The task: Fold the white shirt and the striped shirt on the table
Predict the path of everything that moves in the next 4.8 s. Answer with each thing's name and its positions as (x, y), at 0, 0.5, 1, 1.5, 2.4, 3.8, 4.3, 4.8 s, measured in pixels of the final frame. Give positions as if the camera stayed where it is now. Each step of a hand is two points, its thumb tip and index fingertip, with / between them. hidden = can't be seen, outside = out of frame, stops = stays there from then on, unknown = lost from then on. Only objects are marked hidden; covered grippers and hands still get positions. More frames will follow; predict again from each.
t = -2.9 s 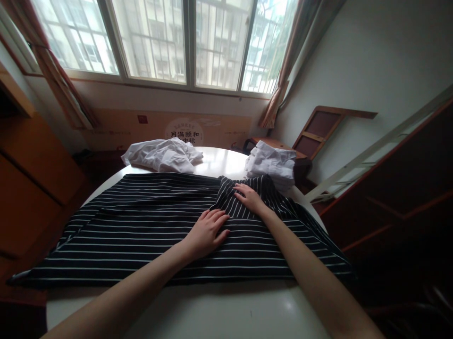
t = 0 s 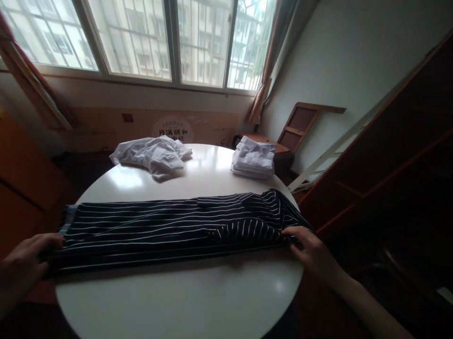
right hand: (293, 242)/(284, 236) (287, 218)/(287, 214) (278, 195)/(277, 189) (271, 190)/(273, 193) (214, 216)/(215, 201) (265, 184)/(268, 188) (264, 187)/(265, 190) (270, 190)/(273, 186)

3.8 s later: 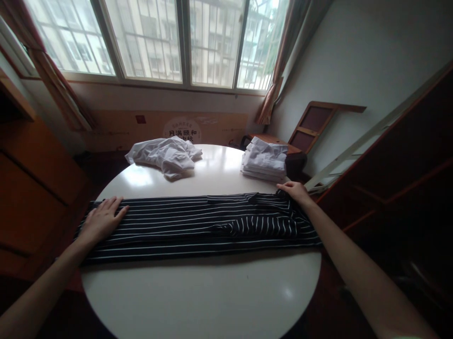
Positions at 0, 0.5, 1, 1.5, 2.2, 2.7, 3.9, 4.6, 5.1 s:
black shirt with white stripes: (200, 227) (199, 226) (200, 225) (202, 224) (210, 225) (210, 225) (235, 224) (237, 225) (240, 223)
left hand: (125, 208)/(121, 198) (125, 208)/(121, 199) (125, 207)/(121, 199) (150, 227)/(155, 207) (87, 248)/(87, 235) unknown
right hand: (277, 185)/(280, 190) (275, 189)/(276, 192) (282, 192)/(285, 188) (232, 198)/(228, 187) (220, 216)/(216, 205) (220, 216)/(217, 205) (216, 201)/(208, 195) (211, 211)/(206, 203) (220, 213)/(217, 203)

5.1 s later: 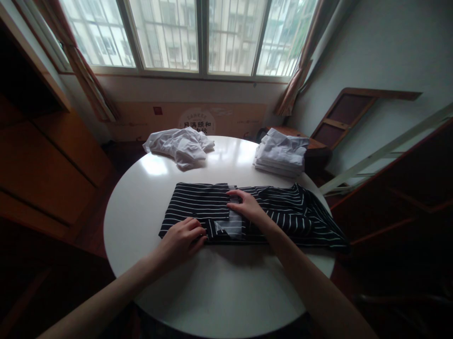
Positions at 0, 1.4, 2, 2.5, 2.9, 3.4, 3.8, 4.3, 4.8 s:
black shirt with white stripes: (248, 216) (246, 214) (247, 215) (243, 214) (241, 214) (239, 210) (194, 210) (199, 212) (214, 228)
left hand: (205, 238)/(206, 237) (204, 232)/(215, 224) (175, 218)/(182, 205) (242, 226)/(242, 205) (244, 233)/(244, 211) (240, 245)/(241, 218) (234, 258)/(234, 239) (202, 251)/(207, 233) (193, 208)/(201, 217)
right hand: (228, 204)/(225, 195) (243, 191)/(238, 197) (234, 201)/(237, 201) (280, 203)/(285, 198) unknown

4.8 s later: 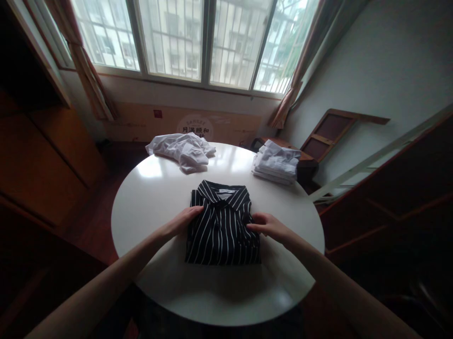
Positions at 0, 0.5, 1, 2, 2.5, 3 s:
black shirt with white stripes: (222, 226) (224, 227) (223, 224) (224, 218) stops
left hand: (203, 207)/(210, 217) (202, 210)/(201, 205) (202, 201)/(199, 194) (205, 187)/(203, 189) (199, 179)/(196, 183) (207, 182)/(206, 175)
right hand: (247, 228)/(250, 227) (248, 213)/(253, 215) (238, 195)/(238, 193) (248, 193)/(250, 195) (246, 191)/(246, 191) (249, 188)/(253, 182)

